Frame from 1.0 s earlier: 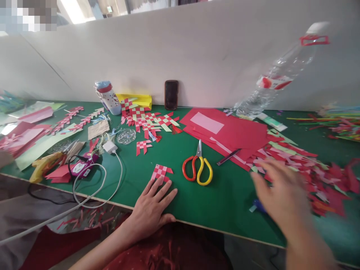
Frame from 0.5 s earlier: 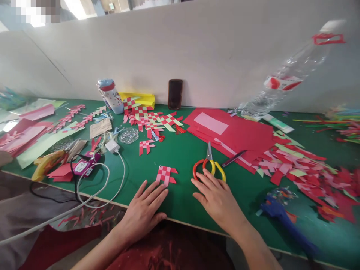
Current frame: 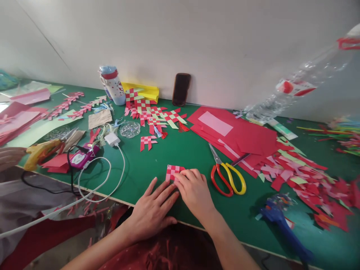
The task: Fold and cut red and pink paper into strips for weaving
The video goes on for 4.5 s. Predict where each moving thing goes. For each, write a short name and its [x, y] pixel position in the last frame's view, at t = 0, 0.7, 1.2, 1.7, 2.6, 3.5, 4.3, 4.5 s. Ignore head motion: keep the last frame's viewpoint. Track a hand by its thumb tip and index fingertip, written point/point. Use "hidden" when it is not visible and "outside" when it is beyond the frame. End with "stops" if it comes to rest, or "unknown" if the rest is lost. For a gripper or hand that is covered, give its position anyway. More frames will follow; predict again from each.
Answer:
red and pink woven paper fish: [174, 173] [174, 173] [239, 231] [242, 214] [192, 188] [184, 188] [187, 172] [192, 172]
left hand: [177, 220]/[177, 194] [176, 217]/[173, 198] [175, 202]/[181, 192] unknown
right hand: [176, 181]/[174, 176] [205, 169]/[206, 174] [276, 188]/[271, 195] [233, 150]/[229, 159] [294, 180]/[289, 185] [257, 211]/[256, 196] [196, 171]/[194, 176] [202, 170]/[199, 176]

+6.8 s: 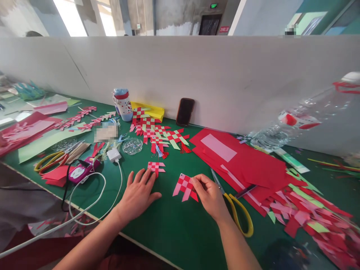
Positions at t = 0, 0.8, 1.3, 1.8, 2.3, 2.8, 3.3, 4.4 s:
red and pink woven paper fish: [186, 186] [177, 196] [176, 197] [173, 206] stops
red and pink woven paper fish: [156, 167] [171, 181] [172, 181] [172, 181] [176, 180] [174, 177] [173, 175] [168, 168]
scissors with red and yellow handles: [231, 203] [231, 203] [231, 203] [231, 203] [231, 203] [231, 203] [231, 203] [223, 202]
left hand: [159, 191]/[158, 175] [166, 174]/[170, 174] [173, 189]/[170, 174] [172, 188]/[170, 178] [175, 185]/[173, 173] [178, 177]/[174, 168] [180, 183]/[176, 167] [175, 175]/[174, 173]
right hand: [192, 178]/[194, 187] [184, 188]/[187, 196] [185, 191]/[189, 195] [189, 184]/[183, 180] [182, 185]/[183, 175] [184, 181]/[182, 180] [186, 179]/[183, 186] [226, 210]/[229, 199]

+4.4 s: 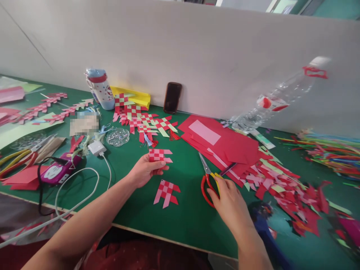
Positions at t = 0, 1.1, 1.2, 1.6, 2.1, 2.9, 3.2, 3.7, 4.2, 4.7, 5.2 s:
red and pink woven paper fish: [159, 156] [158, 159] [159, 160] [159, 162] [160, 162] [160, 163] [161, 162] [162, 162] [166, 171] [159, 158] [158, 159]
scissors with red and yellow handles: [210, 180] [195, 198] [194, 198] [192, 198] [193, 199] [193, 199] [193, 199] [216, 186] [222, 186] stops
left hand: [167, 162]/[165, 160] [168, 166]/[165, 159] [168, 167]/[166, 160] [168, 169]/[167, 160] [169, 170]/[168, 161] [168, 170]/[168, 161] [169, 171]/[168, 162] [165, 158]/[167, 165] [171, 165]/[171, 173] [161, 152]/[161, 160] [161, 160]/[160, 150]
right hand: [212, 187]/[214, 177] [191, 205]/[193, 181] [189, 205]/[191, 181] [187, 204]/[188, 182] [188, 206]/[188, 183] [188, 205]/[187, 184] [188, 204]/[188, 184] [215, 192]/[219, 177] [182, 180]/[185, 172] [184, 176]/[185, 180] [171, 192]/[175, 186]

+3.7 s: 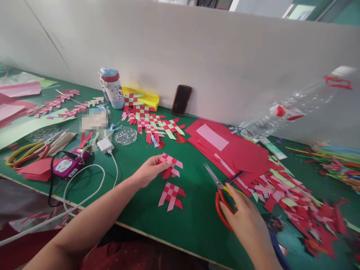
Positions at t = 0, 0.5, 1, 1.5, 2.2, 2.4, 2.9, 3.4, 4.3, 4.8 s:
red and pink woven paper fish: [171, 194] [171, 194] [171, 194] [171, 194] [176, 172] [175, 173] [175, 172] [178, 173] [181, 175] [176, 176]
red and pink woven paper fish: [170, 165] [173, 174] [166, 161] [165, 161] [169, 165] [171, 161] [171, 160] [173, 161] [168, 162] [175, 160]
left hand: [173, 160]/[174, 167] [178, 169]/[178, 176] [168, 154]/[168, 162] [167, 163]/[167, 153] [174, 163]/[171, 151] [177, 167]/[170, 151] [175, 165]/[169, 150] [176, 164]/[173, 153] [180, 175]/[179, 161] [177, 175]/[173, 174]
right hand: [221, 200]/[226, 185] [189, 184]/[191, 177] [191, 180]/[191, 184] [175, 196]/[180, 190] [179, 173]/[184, 165] [179, 172]/[182, 164] [185, 171]/[185, 180] [183, 173]/[185, 180] [188, 170]/[182, 179] [189, 174]/[188, 173]

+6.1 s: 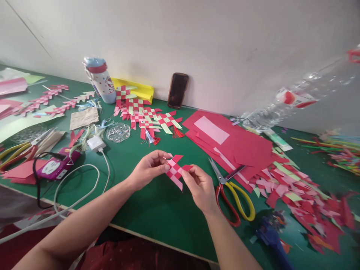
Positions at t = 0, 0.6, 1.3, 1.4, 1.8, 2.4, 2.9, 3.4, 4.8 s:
red and pink woven paper fish: [175, 171] [181, 167] [174, 168] [173, 167] [172, 169] [175, 168] [150, 159] stops
red and pink woven paper fish: [162, 160] [160, 159] [160, 165] [159, 165] [159, 166] [159, 163] [136, 153] [134, 156] [134, 156]
left hand: [171, 166]/[170, 159] [153, 156]/[159, 149] [152, 158]/[160, 157] [151, 157]/[159, 155] [149, 149]/[154, 148] [174, 209]/[180, 177] [148, 187]/[155, 164] [166, 230]/[174, 197] [163, 220]/[172, 198]
right hand: [183, 171]/[184, 178] [188, 165]/[190, 173] [180, 166]/[183, 173] [179, 166]/[182, 172] [179, 170]/[183, 176] [195, 163]/[194, 161] [192, 164]/[191, 163] [191, 164]/[189, 155] unknown

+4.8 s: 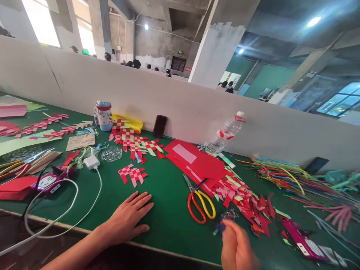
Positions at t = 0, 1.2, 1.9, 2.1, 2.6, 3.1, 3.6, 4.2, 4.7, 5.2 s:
red and pink woven paper fish: [137, 175] [137, 175] [137, 175] [137, 175] [137, 175] [137, 175] [135, 174] [130, 173] [128, 170] [127, 167]
red and pink woven paper fish: [125, 173] [125, 173] [125, 173] [125, 173] [125, 173] [125, 173] [129, 166] [126, 165] [119, 166] [119, 164]
folded red paper strip: hidden [186, 169] [187, 166] [200, 161] [191, 173] [168, 176] [169, 176] [167, 180] [166, 180] [170, 177]
left hand: [147, 225]/[155, 205] [169, 231]/[181, 218] [169, 230]/[180, 217] [169, 228]/[178, 217] [154, 209]/[159, 189] [136, 204]/[139, 183] [128, 172]/[130, 169] [126, 171]/[124, 170] [129, 189]/[129, 178] [152, 187]/[150, 167]

